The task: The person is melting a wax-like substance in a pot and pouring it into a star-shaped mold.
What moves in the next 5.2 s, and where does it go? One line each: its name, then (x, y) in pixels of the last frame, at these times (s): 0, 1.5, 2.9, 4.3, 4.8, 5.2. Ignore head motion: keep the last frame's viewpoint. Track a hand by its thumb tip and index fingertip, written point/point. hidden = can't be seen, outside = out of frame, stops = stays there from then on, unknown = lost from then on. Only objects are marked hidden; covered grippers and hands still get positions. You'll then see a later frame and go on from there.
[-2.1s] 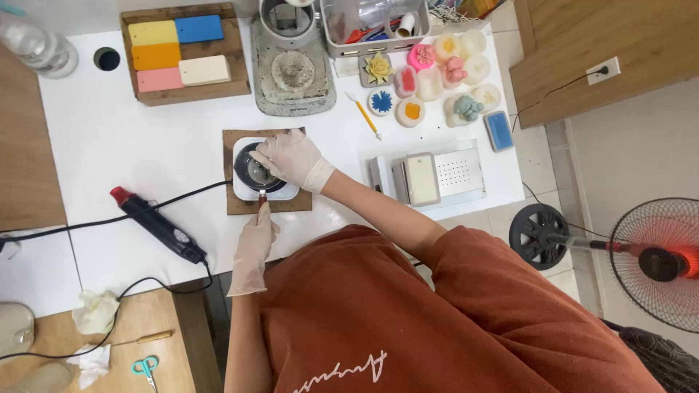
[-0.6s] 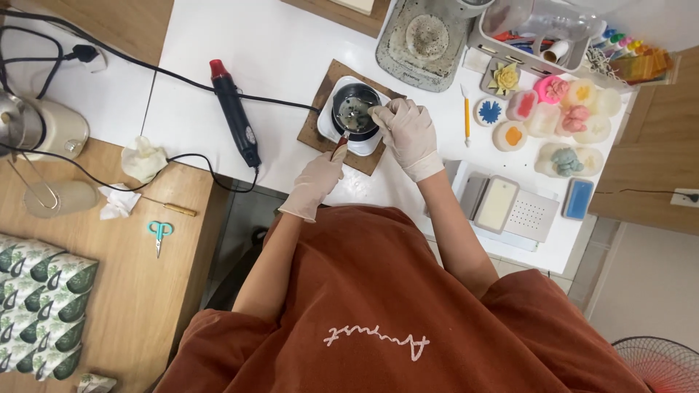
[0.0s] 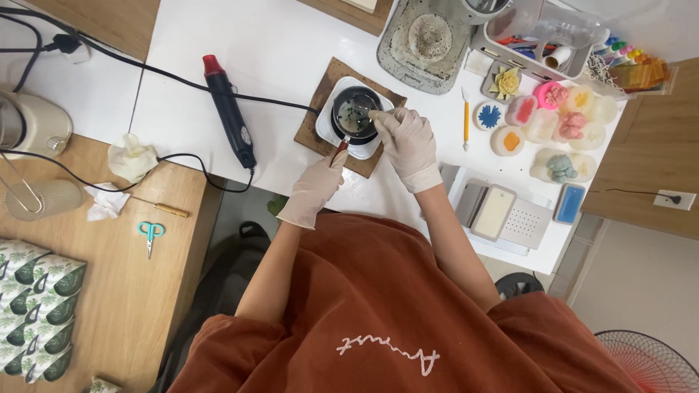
small black pot with wooden handle: (356, 114) (382, 114) stops
left hand: (344, 155)/(340, 169) (354, 141)/(315, 130) (543, 236)/(536, 220) (462, 248)/(471, 242) (442, 262)/(444, 245) (437, 272)/(436, 254)
right hand: (379, 122)/(374, 111) (407, 165)/(435, 136) (585, 159)/(574, 158) (563, 155)/(554, 151) (554, 148)/(547, 144) (550, 143)/(541, 139)

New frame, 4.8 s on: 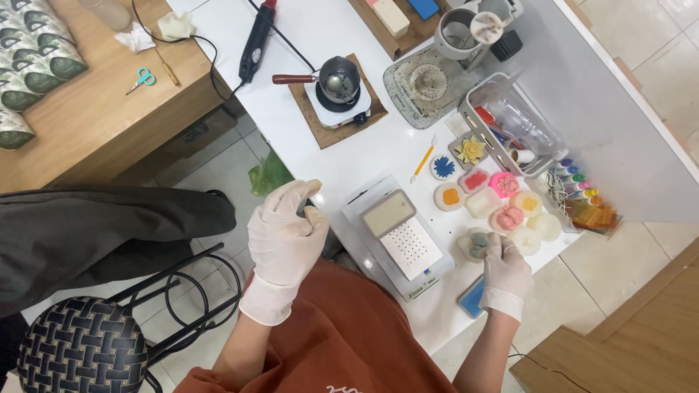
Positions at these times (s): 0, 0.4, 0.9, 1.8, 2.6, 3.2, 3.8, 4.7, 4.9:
rectangular mold with cream wax: (388, 213) (388, 213) (388, 213) (388, 213) (388, 213) (388, 213) (388, 213) (396, 251) (397, 255)
left hand: (309, 210)/(316, 187) (297, 209)/(304, 187) (312, 170)/(320, 156) (277, 86)/(277, 68) (307, 96)/(312, 87) (367, 174)/(365, 169) (374, 197)/(371, 193) (380, 242)/(378, 235) (378, 242)/(376, 234)
right hand: (493, 237)/(494, 238) (486, 224)/(485, 224) (494, 254)/(496, 254) (357, 144)/(387, 145) (432, 215)/(455, 215) (497, 276)/(513, 281) (492, 285)/(505, 287) (408, 264)/(422, 264) (401, 262)/(411, 261)

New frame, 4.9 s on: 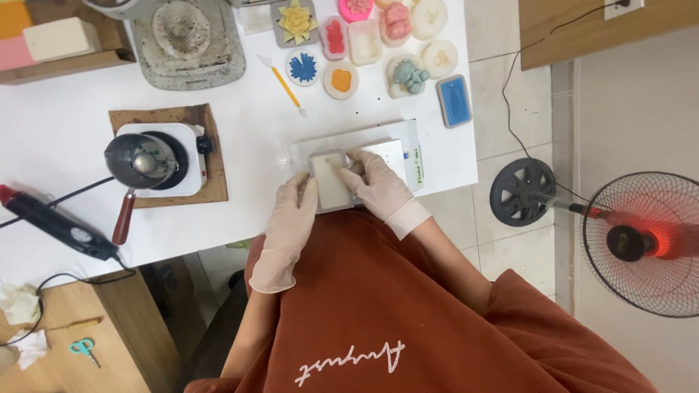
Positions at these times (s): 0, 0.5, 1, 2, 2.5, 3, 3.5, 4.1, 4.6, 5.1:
rectangular mold with cream wax: (332, 181) (332, 180) (362, 176) (403, 164) stops
yellow wax flower: (295, 21) (295, 21) (295, 21) (295, 21) (309, 24) (300, 15) (301, 11) (311, 7) (304, 10) outside
left hand: (311, 185)/(305, 176) (307, 176)/(298, 169) (336, 172)/(341, 168) (293, 196)/(301, 188) (252, 187)/(267, 179) (217, 176)/(237, 173) (200, 176)/(222, 173) (209, 176)/(226, 172) (203, 176)/(223, 173) (210, 181)/(229, 175)
right hand: (343, 173)/(350, 154) (349, 174)/(348, 155) (375, 164)/(373, 149) (354, 56)/(359, 21) (309, 45)/outside (306, 38)/outside (303, 38)/outside (309, 23)/(318, 2) (302, 27)/(315, 2) (333, 19)/outside

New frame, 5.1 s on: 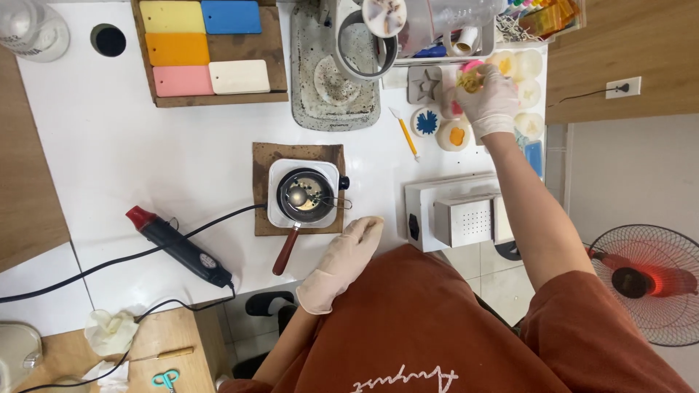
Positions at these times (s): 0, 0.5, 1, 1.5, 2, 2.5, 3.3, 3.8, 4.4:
yellow wax flower: (471, 80) (548, 114) (589, 147) (572, 118) (528, 123) (533, 126) (558, 139) stops
gray star-shaped mold: (425, 85) (425, 85) (425, 85) (425, 85) (425, 85) (425, 85) (430, 64) (463, 73) (462, 225)
left hand: (375, 229)/(377, 220) (389, 238)/(388, 235) (401, 242)/(399, 233) (437, 243)/(429, 231) (443, 250)/(428, 238) (446, 248)/(431, 235) (437, 253)/(422, 238) (433, 241)/(420, 227) (442, 241)/(432, 224)
right hand: (452, 91)/(477, 73) (528, 119)/(551, 108) (563, 145)/(593, 132) (513, 105)/(539, 75) (474, 116)/(485, 84) (476, 115)/(483, 81) (436, 58)/(448, 45) (471, 56)/(490, 28) (476, 219)/(470, 200)

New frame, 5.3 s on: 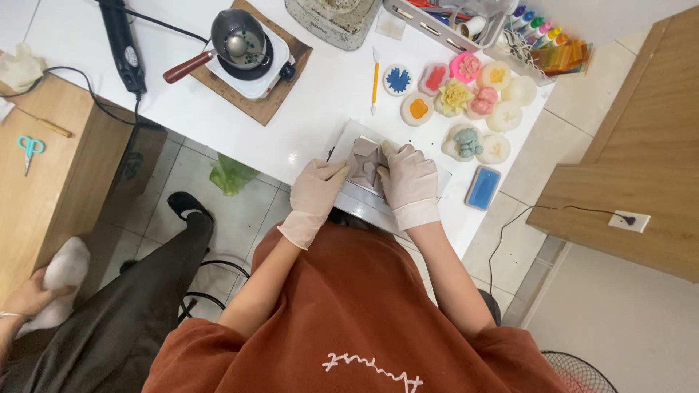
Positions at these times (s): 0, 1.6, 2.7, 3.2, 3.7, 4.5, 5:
small black pot with wooden handle: (238, 39) (238, 39) (301, 49) (366, 120) (393, 153) (402, 168) (402, 166)
metal spoon with wire handle: (236, 46) (236, 46) (295, 56) (370, 115) (404, 157) (407, 160) (404, 164)
gray star-shaped mold: (368, 166) (404, 182) stops
left hand: (346, 170)/(344, 165) (229, 218)/(230, 175) (278, 82)/(284, 120) (335, 149)/(334, 185) (360, 180)/(360, 211) (376, 199)/(374, 224) (377, 196)/(375, 221)
right hand: (381, 169)/(388, 146) (334, 157)/(333, 132) (337, 76)/(355, 55) (397, 132)/(393, 117) (435, 163)/(426, 149) (442, 159)/(432, 153) (445, 149)/(432, 149)

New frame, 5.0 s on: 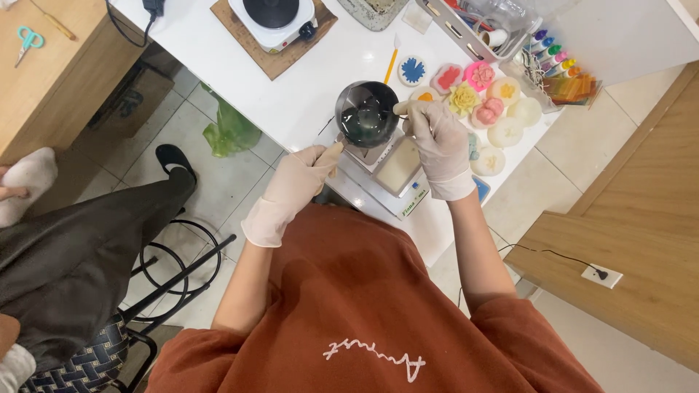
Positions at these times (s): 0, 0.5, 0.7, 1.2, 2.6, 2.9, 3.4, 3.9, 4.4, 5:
small black pot with wooden handle: (367, 114) (366, 115) (365, 113) (356, 100) (335, 91) (332, 91) (332, 93) (327, 91) stops
metal spoon with wire handle: (369, 109) (361, 121) (361, 117) (366, 106) (376, 122) (371, 123) (367, 120) (360, 117) stops
left hand: (340, 149)/(333, 177) (338, 153)/(335, 176) (338, 151)/(334, 174) (330, 139)/(329, 162) (317, 128)/(316, 155) (315, 128)/(315, 155) (316, 130)/(316, 157) (313, 128)/(314, 155) stops
right hand: (412, 111)/(400, 111) (411, 95)/(399, 101) (415, 91)/(401, 99) (425, 78)/(410, 86) (440, 97)/(430, 101) (428, 98)/(417, 104) (417, 95)/(406, 103) (394, 113)/(391, 110) (383, 131)/(382, 123) (385, 130)/(383, 123)

